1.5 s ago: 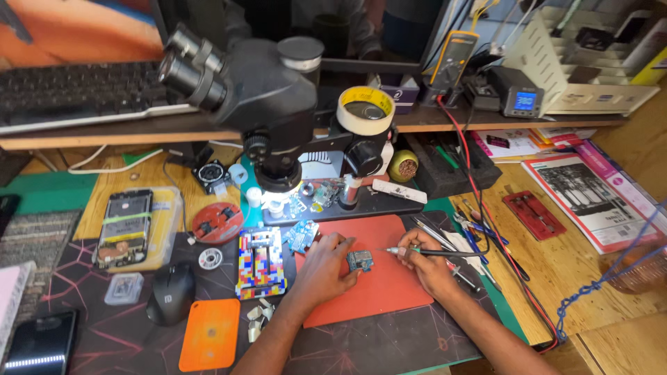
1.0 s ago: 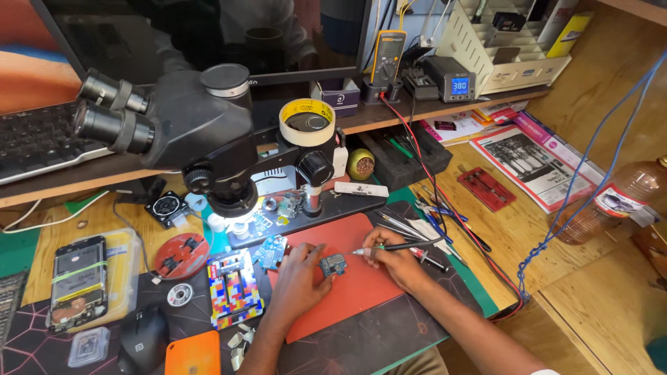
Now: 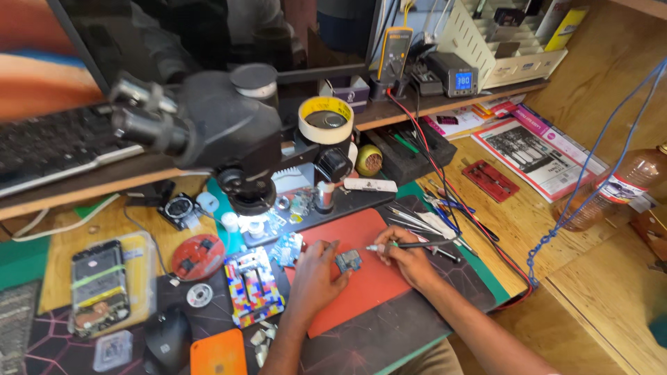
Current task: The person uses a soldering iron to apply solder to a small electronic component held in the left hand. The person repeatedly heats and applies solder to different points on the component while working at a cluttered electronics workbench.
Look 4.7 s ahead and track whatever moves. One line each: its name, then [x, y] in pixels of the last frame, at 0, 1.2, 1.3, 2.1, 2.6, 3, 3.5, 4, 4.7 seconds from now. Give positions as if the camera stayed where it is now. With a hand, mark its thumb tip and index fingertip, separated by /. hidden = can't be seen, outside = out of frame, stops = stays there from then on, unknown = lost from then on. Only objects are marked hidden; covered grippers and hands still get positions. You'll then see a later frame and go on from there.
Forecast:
soldering iron with green and black handle: [406, 245] [398, 252] [401, 253] [399, 258] stops
left hand: [348, 274]/[337, 240] [351, 283]/[343, 258] stops
right hand: [381, 248]/[378, 244] [375, 263]/[375, 256] [377, 263]/[375, 257] [375, 269]/[375, 263] stops

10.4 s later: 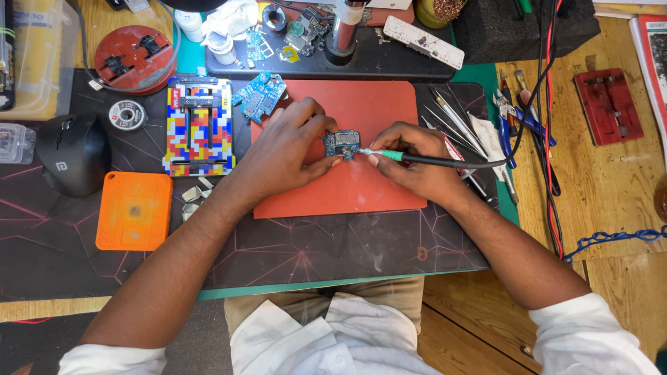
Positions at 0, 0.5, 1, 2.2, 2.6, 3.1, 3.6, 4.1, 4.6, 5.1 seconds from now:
soldering iron with green and black handle: [412, 157] [414, 160] [414, 159] [410, 160] [411, 159] [413, 158] [414, 158] [414, 159] [440, 139] [413, 156]
right hand: [374, 159]/[378, 152] [376, 161]/[379, 153] [377, 160]/[380, 152] [373, 162]/[375, 153] [373, 159]/[377, 152] [375, 159]/[379, 151] [376, 159]/[380, 151] [375, 158]/[380, 151] [394, 140]/[398, 132] [374, 159]/[376, 149]

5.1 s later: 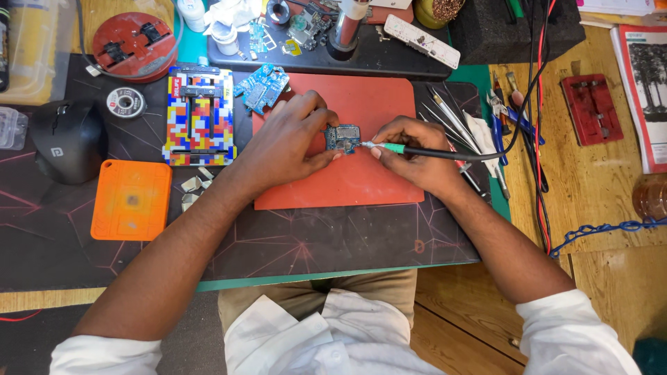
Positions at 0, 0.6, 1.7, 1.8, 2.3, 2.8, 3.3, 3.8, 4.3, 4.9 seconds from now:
soldering iron with green and black handle: [414, 150] [414, 151] [414, 150] [414, 150] [414, 150] [415, 149] [447, 127] [517, 23] [519, 79] [415, 148]
right hand: [376, 152]/[378, 142] [375, 152]/[379, 143] [377, 151]/[381, 143] [377, 151]/[381, 143] [376, 152]/[379, 142] [378, 151]/[381, 140] [410, 117]/[418, 108] [477, 6]/[481, 4] [485, 62]/[487, 60] [380, 149]/[379, 141]

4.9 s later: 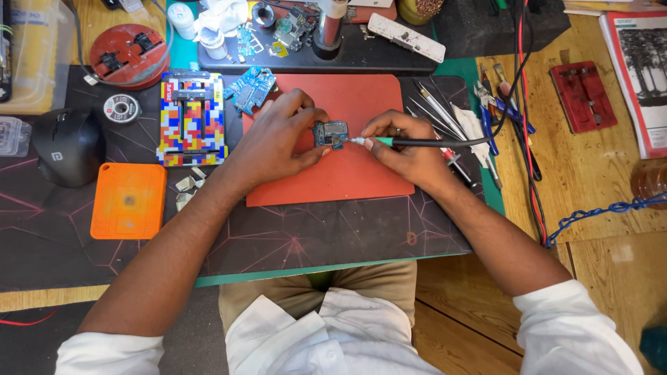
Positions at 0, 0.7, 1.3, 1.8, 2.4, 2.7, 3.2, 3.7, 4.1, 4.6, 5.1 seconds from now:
soldering iron with green and black handle: [402, 142] [400, 145] [399, 145] [398, 145] [396, 144] [396, 144] [395, 144] [395, 145] [436, 115] [419, 125] [402, 135]
right hand: [368, 144]/[367, 136] [368, 146]/[369, 139] [367, 147]/[367, 140] [365, 148]/[365, 140] [364, 147]/[364, 138] [364, 147]/[363, 138] [363, 146]/[363, 137] [363, 147]/[363, 138] [405, 107]/[406, 101] outside/[458, 7] [367, 138]/[372, 127]

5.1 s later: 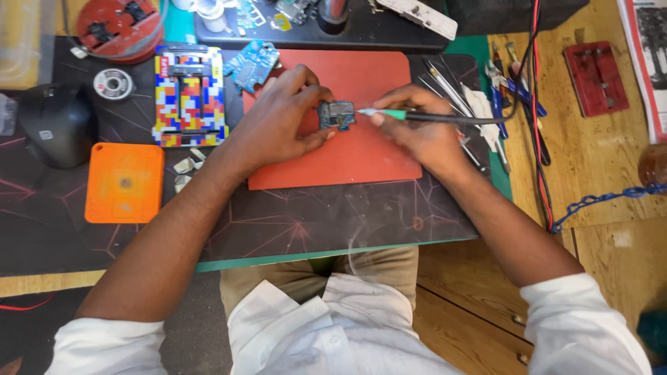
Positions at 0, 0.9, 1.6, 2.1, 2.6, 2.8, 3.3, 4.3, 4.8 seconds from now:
soldering iron with green and black handle: [414, 116] [406, 128] [405, 128] [403, 129] [405, 132] [405, 132] [407, 128] [402, 133] [403, 133]
left hand: [329, 137]/[328, 102] [328, 140]/[329, 102] [329, 139]/[329, 103] [329, 139]/[329, 103] [330, 140]/[330, 104] [330, 139]/[331, 104] [319, 126]/[334, 97] [318, 120]/[326, 108] [313, 138]/[333, 109]
right hand: [376, 119]/[382, 107] [371, 130]/[372, 120] [371, 131]/[372, 120] [368, 133]/[369, 121] [371, 137]/[371, 125] [370, 136]/[371, 124] [372, 136]/[372, 124] [368, 140]/[368, 127] [368, 139]/[368, 127]

